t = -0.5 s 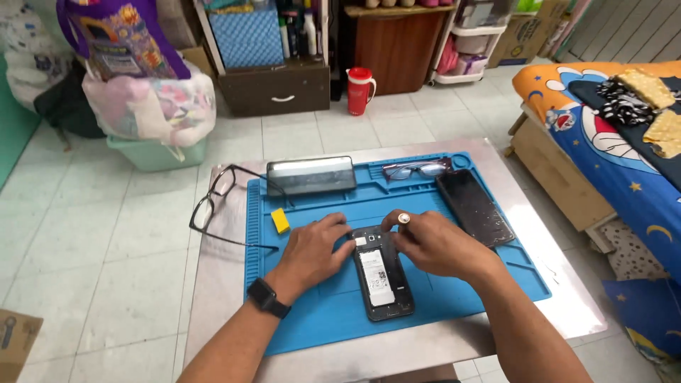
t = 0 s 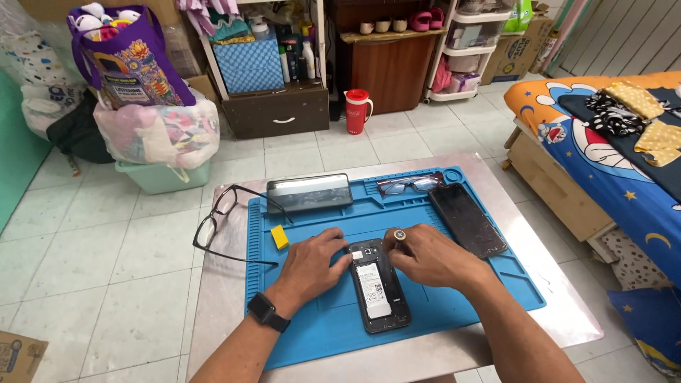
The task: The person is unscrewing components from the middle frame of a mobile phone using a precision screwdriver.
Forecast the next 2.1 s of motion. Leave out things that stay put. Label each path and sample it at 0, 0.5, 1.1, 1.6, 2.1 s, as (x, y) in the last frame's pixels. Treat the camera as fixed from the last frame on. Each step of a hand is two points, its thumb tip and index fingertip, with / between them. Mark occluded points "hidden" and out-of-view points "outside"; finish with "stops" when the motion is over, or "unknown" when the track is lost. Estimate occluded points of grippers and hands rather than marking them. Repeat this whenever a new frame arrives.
precision screwdriver with round metal cap: (398, 238) (383, 249) (400, 249) stops
right hand: (393, 250)/(395, 264) (373, 256)/(398, 267) (388, 248)/(382, 237) (395, 253)/(367, 240) (391, 243)/(378, 223)

